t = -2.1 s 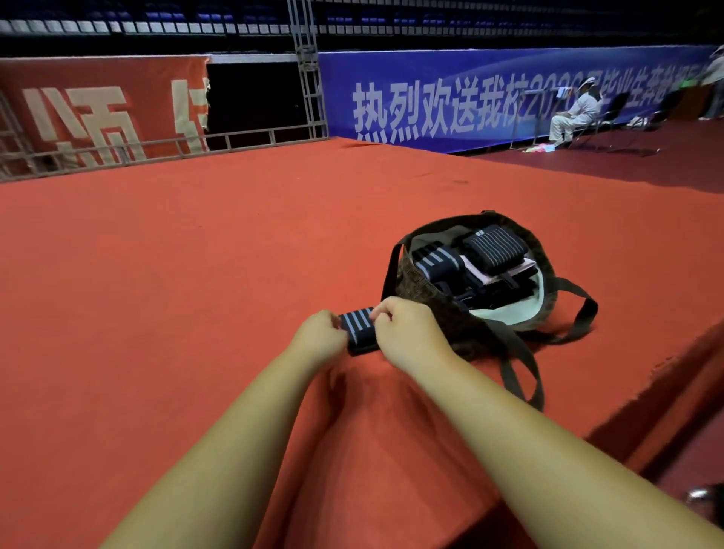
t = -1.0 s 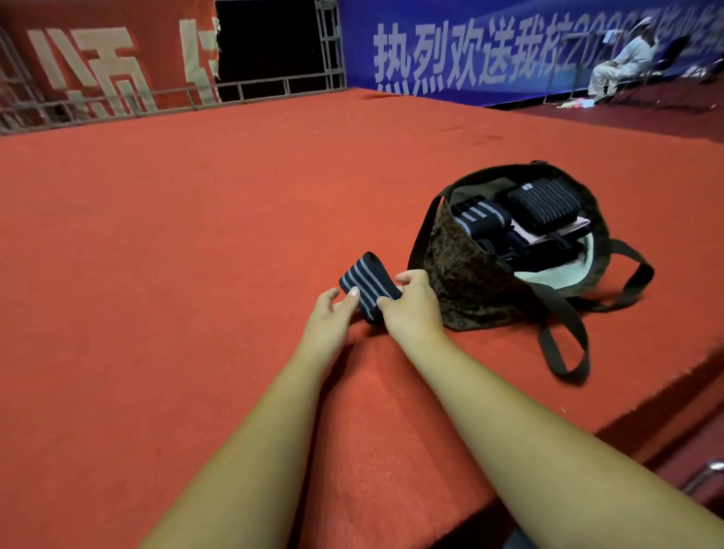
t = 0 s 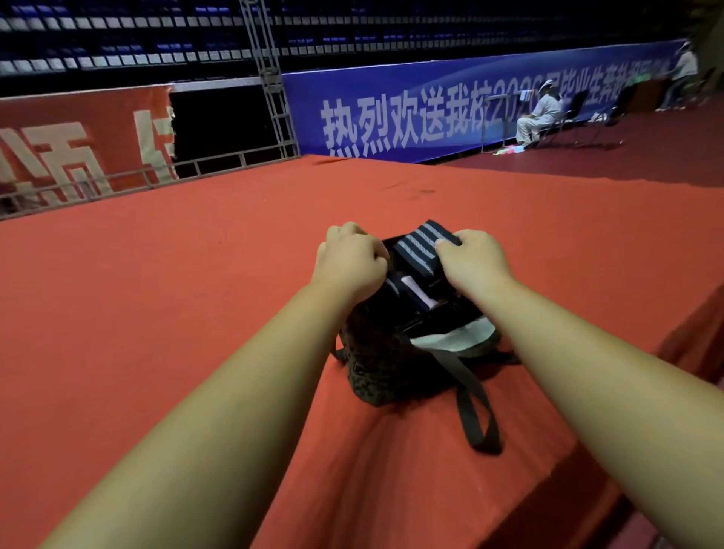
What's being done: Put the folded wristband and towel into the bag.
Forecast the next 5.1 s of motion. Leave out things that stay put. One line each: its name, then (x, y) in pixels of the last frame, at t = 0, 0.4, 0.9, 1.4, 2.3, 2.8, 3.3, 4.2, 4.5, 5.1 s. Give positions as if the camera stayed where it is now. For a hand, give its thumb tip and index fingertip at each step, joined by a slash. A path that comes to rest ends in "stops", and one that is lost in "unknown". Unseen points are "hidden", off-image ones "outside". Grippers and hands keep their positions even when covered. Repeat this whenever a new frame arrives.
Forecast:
folded black wristband with gray stripes: (425, 249) (419, 263) (435, 254) (435, 257) (422, 262) (422, 262) (422, 262) (422, 262) (422, 262) hidden
leopard-print tote bag: (416, 328) (415, 323) (426, 325) (425, 319) (412, 324) (412, 326) (412, 328) (403, 330) (400, 336) (396, 333)
left hand: (373, 258)/(387, 260) (363, 245)/(382, 231) (405, 273)/(419, 262) (455, 297)/(452, 262) (352, 269)/(350, 275) (321, 308)/(345, 294) (334, 343)/(349, 328) (314, 333)/(314, 321) (296, 315)/(309, 315) (292, 337)/(303, 321)
right hand: (445, 244)/(441, 259) (441, 257)/(442, 248) (480, 241)/(478, 263) (492, 341)/(487, 362) (457, 226)/(463, 249) (390, 305)/(369, 301) (386, 322)/(367, 298) (322, 321)/(333, 331) (329, 327)/(331, 333) (355, 272)/(363, 283)

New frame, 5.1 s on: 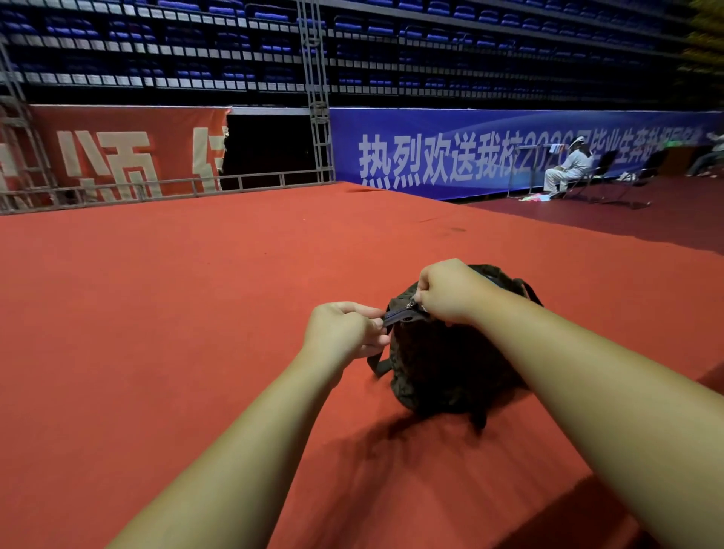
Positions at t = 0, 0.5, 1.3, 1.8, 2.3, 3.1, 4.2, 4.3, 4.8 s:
leopard-print tote bag: (455, 343) (454, 342) (462, 340) (462, 335) (466, 332) (462, 341) (575, 337) (610, 351) outside
left hand: (370, 335)/(380, 324) (373, 314)/(375, 314) (439, 298)/(438, 291) (435, 296)/(437, 286) (440, 302)/(426, 292) (413, 302)/(410, 302) (522, 252)/(507, 261) (563, 262)/(545, 271) outside
right hand: (423, 291)/(427, 301) (469, 272)/(468, 280) (483, 265)/(483, 271) (500, 253)/(499, 258) (528, 261)/(518, 242) (478, 287)/(461, 282) (613, 242)/(603, 237) (655, 253)/(640, 246) outside

